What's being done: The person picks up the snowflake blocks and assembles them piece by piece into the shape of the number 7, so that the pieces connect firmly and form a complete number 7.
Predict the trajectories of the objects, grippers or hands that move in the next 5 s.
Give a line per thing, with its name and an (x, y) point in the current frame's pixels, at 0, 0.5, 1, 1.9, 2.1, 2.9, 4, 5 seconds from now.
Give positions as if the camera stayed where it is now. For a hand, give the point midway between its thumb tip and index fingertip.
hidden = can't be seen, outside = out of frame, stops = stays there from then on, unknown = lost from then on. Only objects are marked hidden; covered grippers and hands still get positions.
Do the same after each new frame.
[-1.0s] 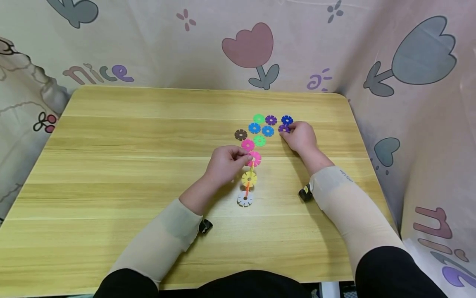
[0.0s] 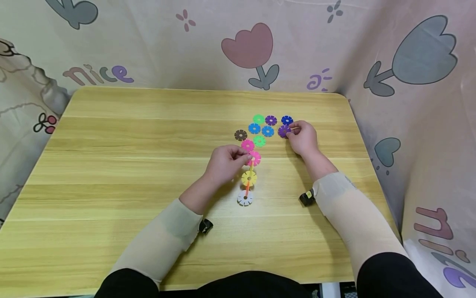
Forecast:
purple snowflake block: (284, 132) (284, 133) (280, 134) (269, 146) (267, 148) (263, 153) (259, 155) (259, 153)
left hand: (246, 158) (245, 158) (244, 157) (241, 154) (241, 154) (241, 153) (240, 154) (243, 148)
right hand: (286, 129) (285, 132) (281, 134) (271, 145) (269, 148) (264, 153) (259, 155) (259, 154)

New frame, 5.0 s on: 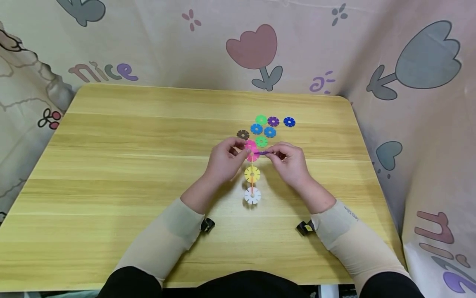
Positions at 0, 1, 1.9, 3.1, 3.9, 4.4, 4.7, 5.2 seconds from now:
multicolored snowflake block chain: (252, 174) (243, 177) (240, 177) stops
purple snowflake block: (262, 153) (256, 155) (252, 154) stops
right hand: (262, 153) (255, 156) (281, 129) (287, 119) stops

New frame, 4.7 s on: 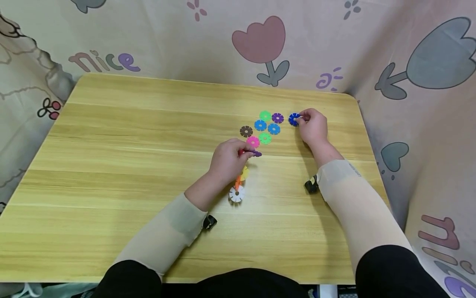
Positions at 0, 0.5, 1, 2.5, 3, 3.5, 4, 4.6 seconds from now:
dark blue snowflake block: (295, 120) (292, 120) (286, 125) (275, 139) (267, 145) (266, 146) stops
right hand: (296, 115) (293, 117) (288, 122) (274, 136) (268, 140) (265, 143) stops

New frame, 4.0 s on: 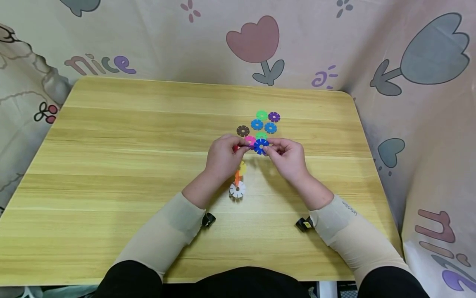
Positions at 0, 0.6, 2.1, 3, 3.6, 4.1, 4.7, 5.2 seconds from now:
right hand: (261, 145) (261, 146) (258, 146) (268, 136) (270, 128) stops

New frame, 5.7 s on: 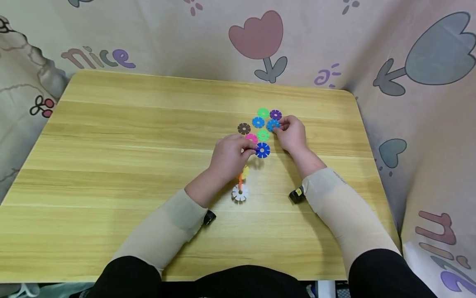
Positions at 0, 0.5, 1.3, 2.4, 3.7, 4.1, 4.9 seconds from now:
multicolored snowflake block chain: (243, 174) (242, 173) (241, 171) (238, 169) (238, 169) (238, 170) (226, 187)
light blue snowflake block: (274, 126) (276, 127) (273, 131) (270, 143) (270, 144) (269, 145) (261, 146)
right hand: (273, 124) (276, 126) (273, 133) (270, 143) (268, 146) (265, 147) (259, 149)

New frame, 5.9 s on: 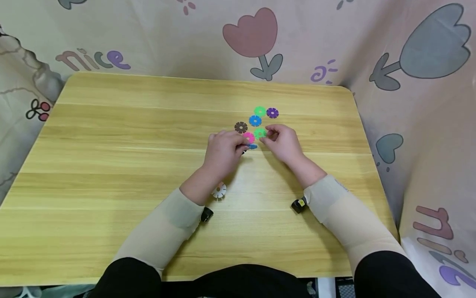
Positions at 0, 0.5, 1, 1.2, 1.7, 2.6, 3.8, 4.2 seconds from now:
green snowflake block: (260, 132) (259, 132) (260, 133) (263, 132) (268, 134) (268, 144) (263, 144) (263, 144)

